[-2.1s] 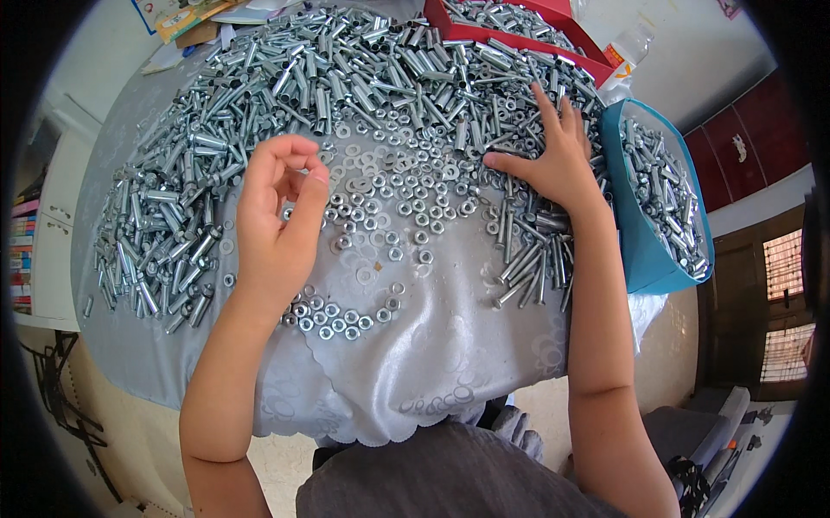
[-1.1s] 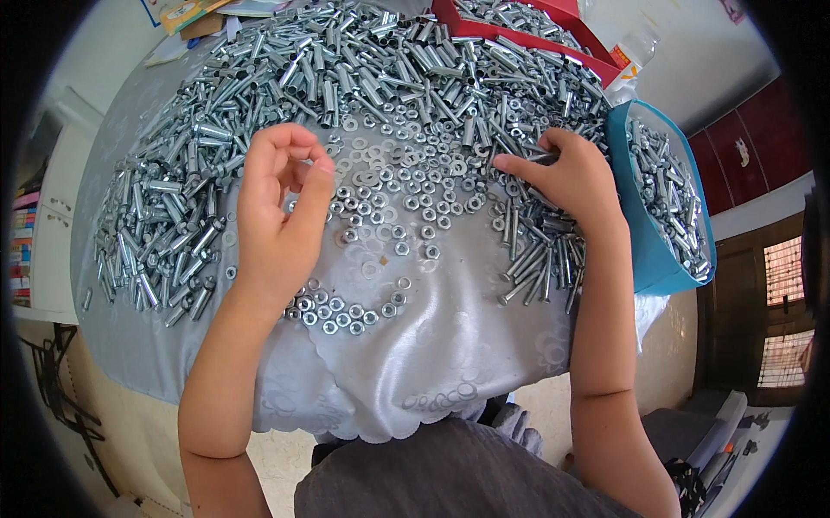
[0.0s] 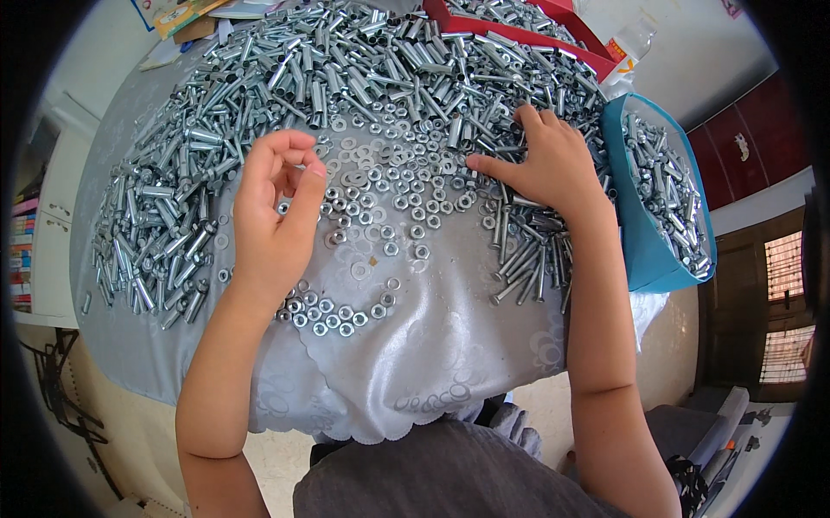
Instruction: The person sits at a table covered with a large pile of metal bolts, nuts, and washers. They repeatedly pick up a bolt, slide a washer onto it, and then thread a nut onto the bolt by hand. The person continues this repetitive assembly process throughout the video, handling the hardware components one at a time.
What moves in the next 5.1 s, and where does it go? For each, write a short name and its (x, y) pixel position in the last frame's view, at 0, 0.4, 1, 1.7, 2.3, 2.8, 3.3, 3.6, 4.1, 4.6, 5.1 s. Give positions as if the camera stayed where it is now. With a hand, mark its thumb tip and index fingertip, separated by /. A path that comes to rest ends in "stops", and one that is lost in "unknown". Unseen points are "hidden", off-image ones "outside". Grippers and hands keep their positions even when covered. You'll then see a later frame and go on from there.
steel bolt: hidden hidden hidden hidden (423, 210) (423, 210) (423, 210) (423, 210) (421, 218) (450, 168) (475, 148)
handful of mixed bolts, nuts and washers: (511, 148) (491, 161) (499, 186) (445, 190) (422, 227) stops
right hand: (478, 162)/(530, 125) (462, 173)/(494, 147) (471, 146)/(528, 107) (424, 210)/(452, 156) (424, 241)/(403, 167) (448, 185)/(435, 145) (434, 198)/(422, 136) (431, 218)/(418, 178) (438, 234)/(425, 205) (447, 175)/(451, 151) (497, 122)/(491, 109)

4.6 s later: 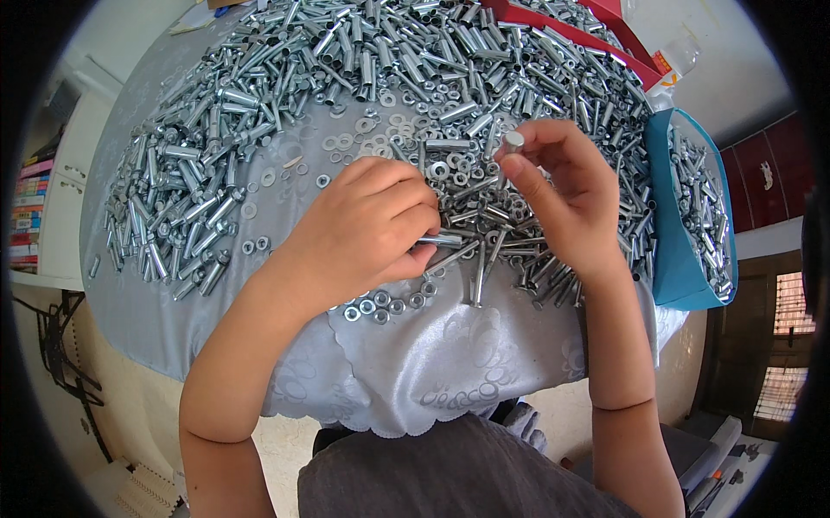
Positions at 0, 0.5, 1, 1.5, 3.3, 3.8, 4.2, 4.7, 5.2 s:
steel bolt: (507, 158) (533, 141) (490, 200) (475, 193) (399, 144) (432, 173) (442, 181) (451, 195) (456, 189)
steel sleeve tube: (438, 240) (441, 239) (445, 214) (440, 210) (394, 141) (425, 171) (434, 177) (445, 192) (453, 189)
flat steel washer: hidden hidden hidden hidden hidden (479, 197) (483, 200) (486, 218) (481, 192)
left hand: (423, 247)/(427, 228) (428, 249)/(433, 226) (430, 230)/(432, 207) (433, 226)/(433, 203) (366, 124)/(371, 121) (396, 146)/(395, 149) (403, 154)/(398, 160) (416, 164)/(402, 171) (424, 173)/(409, 177)
right hand: (506, 165)/(513, 141) (561, 119)/(554, 104) (517, 170)/(513, 149) (507, 177)/(504, 151) (548, 176)/(555, 167) (490, 202)/(495, 190) (487, 206)/(487, 189) (488, 221)/(491, 198) (490, 202)/(494, 187)

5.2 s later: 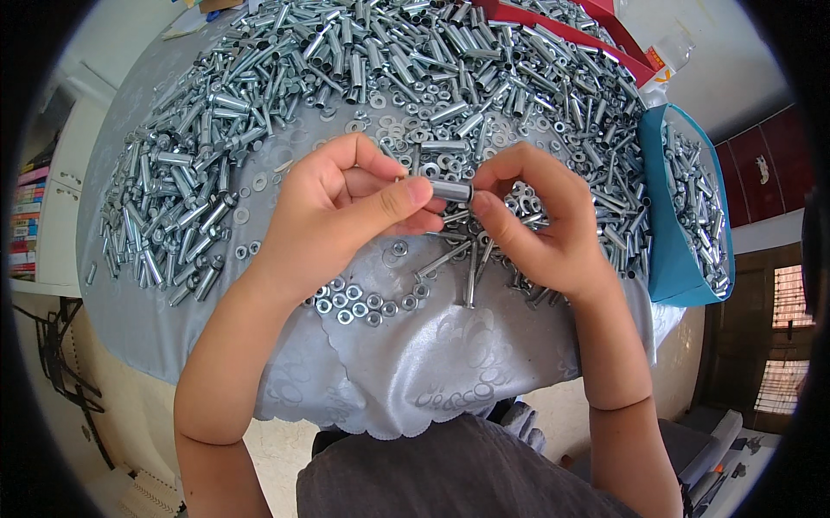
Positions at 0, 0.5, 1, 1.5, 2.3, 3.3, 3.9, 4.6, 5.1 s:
steel bolt: (447, 190) (431, 204) (400, 198) (395, 199) (388, 200) (396, 208) (394, 214) (389, 211) (388, 209)
steel sleeve tube: (444, 190) (426, 204) (394, 198) (388, 199) (379, 200) (389, 208) (387, 214) (381, 211) (381, 209)
flat steel washer: (472, 193) (465, 203) (445, 194) hidden hidden hidden hidden hidden hidden
small spring washer: hidden hidden hidden (530, 165) (463, 203) (449, 208) (446, 218) hidden hidden
left hand: (414, 175)/(399, 180) (451, 220)/(440, 201) (437, 197)/(440, 201) (395, 170)/(403, 180) (422, 204)/(423, 204) (440, 204)/(440, 217) (437, 213)/(438, 217) (433, 216)/(434, 219) (432, 211)/(428, 217)
right hand: (481, 203)/(485, 188) (473, 210)/(481, 189) (473, 205)/(471, 181) (541, 173)/(539, 159) (478, 209)/(478, 194) (456, 223)/(465, 197) (472, 215)/(473, 175) (525, 188)/(519, 172) (524, 189)/(526, 178)

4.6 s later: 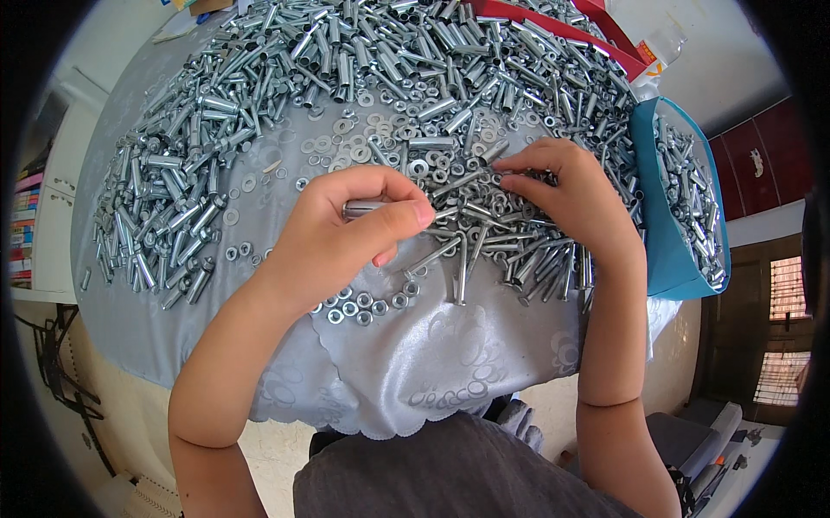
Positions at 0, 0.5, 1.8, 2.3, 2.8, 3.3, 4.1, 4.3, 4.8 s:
steel bolt: (376, 208) (376, 207) hidden (373, 214) (385, 214) (377, 209) (378, 201) (380, 201) (406, 221)
steel sleeve tube: (368, 208) (368, 207) hidden (367, 211) (374, 212) (371, 208) (371, 201) (374, 201) (398, 223)
flat steel washer: hidden hidden (428, 219) (417, 218) (406, 216) hidden hidden hidden (438, 217)
small spring washer: hidden hidden hidden hidden (412, 216) hidden hidden hidden (443, 217)
steel hex nut: (501, 174) (501, 177) (436, 219) (428, 243) (423, 218) hidden hidden hidden (453, 219)
left hand: (421, 213)/(422, 215) (420, 207)/(417, 214) (418, 198)/(426, 214) (426, 205)/(432, 219) (445, 242)/(433, 208) (431, 215)/(425, 214) (430, 197)/(415, 204) (430, 202)/(413, 192) (436, 247)/(433, 201)
right hand: (516, 183)/(509, 167) (515, 184)/(516, 173) (446, 223)/(445, 199) (440, 241)/(439, 208) (436, 224)/(447, 192) (439, 238)/(443, 197) (432, 223)/(437, 199) (439, 212)/(443, 208) (460, 212)/(453, 247)

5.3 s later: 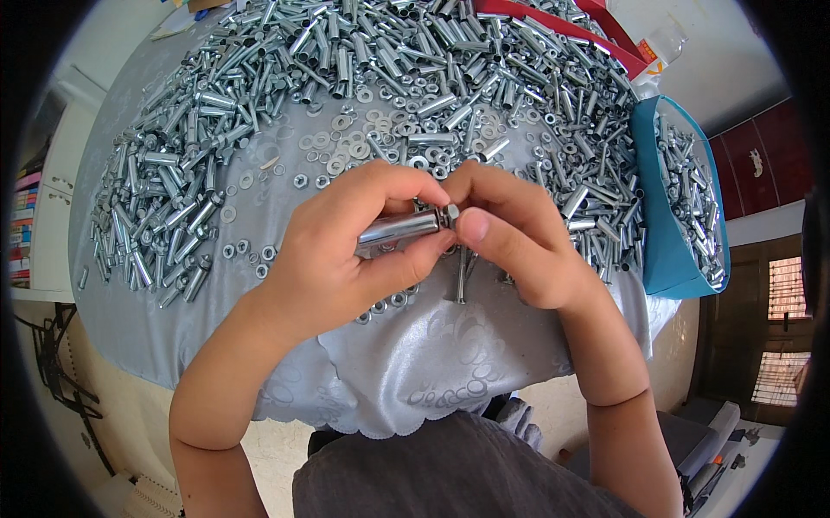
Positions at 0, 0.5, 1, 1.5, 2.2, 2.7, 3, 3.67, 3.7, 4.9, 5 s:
steel bolt: (405, 227) (406, 229) (415, 240) (411, 228) (409, 232) (417, 234) (418, 242) (435, 265) (435, 267) (435, 237) (436, 240)
steel sleeve tube: (398, 228) (399, 230) (408, 240) (405, 228) (404, 232) (409, 234) (410, 242) (429, 265) (430, 267) (429, 240) (430, 242)
flat steel washer: (437, 220) (439, 220) (451, 234) (443, 223) (439, 228) (444, 232) (447, 241) (455, 265) (456, 267) (443, 229) (444, 233)
small spring washer: (442, 219) (444, 217) (455, 234) hidden hidden hidden hidden hidden hidden hidden hidden
steel hex nut: (450, 215) (453, 213) (461, 234) (450, 222) (446, 227) (453, 232) (456, 241) (463, 267) (464, 270) (455, 228) (456, 233)
left hand: (434, 243)/(434, 200) (438, 249)/(438, 204) (449, 260)/(442, 209) (444, 257)/(433, 218) (445, 262)/(419, 228) (444, 267)/(417, 231) (446, 282)/(424, 235) (446, 284)/(409, 252) (445, 285)/(406, 254) (427, 259)/(416, 233) (427, 259)/(416, 235)
right hand: (461, 207)/(448, 241) (455, 220)/(459, 247) (460, 223)/(464, 259) (459, 204)/(452, 250) (452, 217)/(447, 229) (446, 236)/(454, 248) (442, 245)/(458, 248) (435, 267)/(458, 264) (437, 269)/(460, 261) (439, 256)/(476, 268) (438, 259)/(479, 273)

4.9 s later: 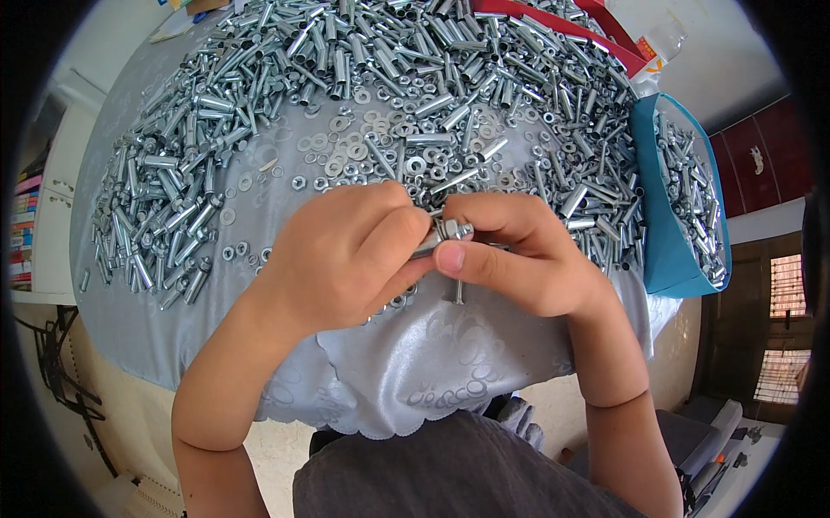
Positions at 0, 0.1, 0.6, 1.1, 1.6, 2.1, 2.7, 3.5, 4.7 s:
steel bolt: hidden hidden (435, 254) (435, 254) (428, 253) (429, 207) (413, 162) (435, 191) (395, 221)
steel sleeve tube: (493, 148) (493, 148) (493, 148) (493, 148) (493, 148) (497, 152) (501, 161) (443, 195) (399, 227)
left hand: (425, 260)/(413, 235) (425, 260)/(414, 236) (204, 105)/(217, 113) (299, 112)/(289, 99) (407, 265)/(401, 252) (405, 216)/(401, 201) (390, 169)/(386, 156) (415, 214)/(408, 176) (428, 221)/(393, 229)
right hand: (437, 257)/(474, 269) (436, 260)/(478, 274) (505, 151)/(480, 204) (545, 115)/(525, 156) (560, 139)/(565, 130) (509, 157)/(502, 134) (477, 170)/(480, 139) (444, 204)/(441, 169) (441, 215)/(448, 186)

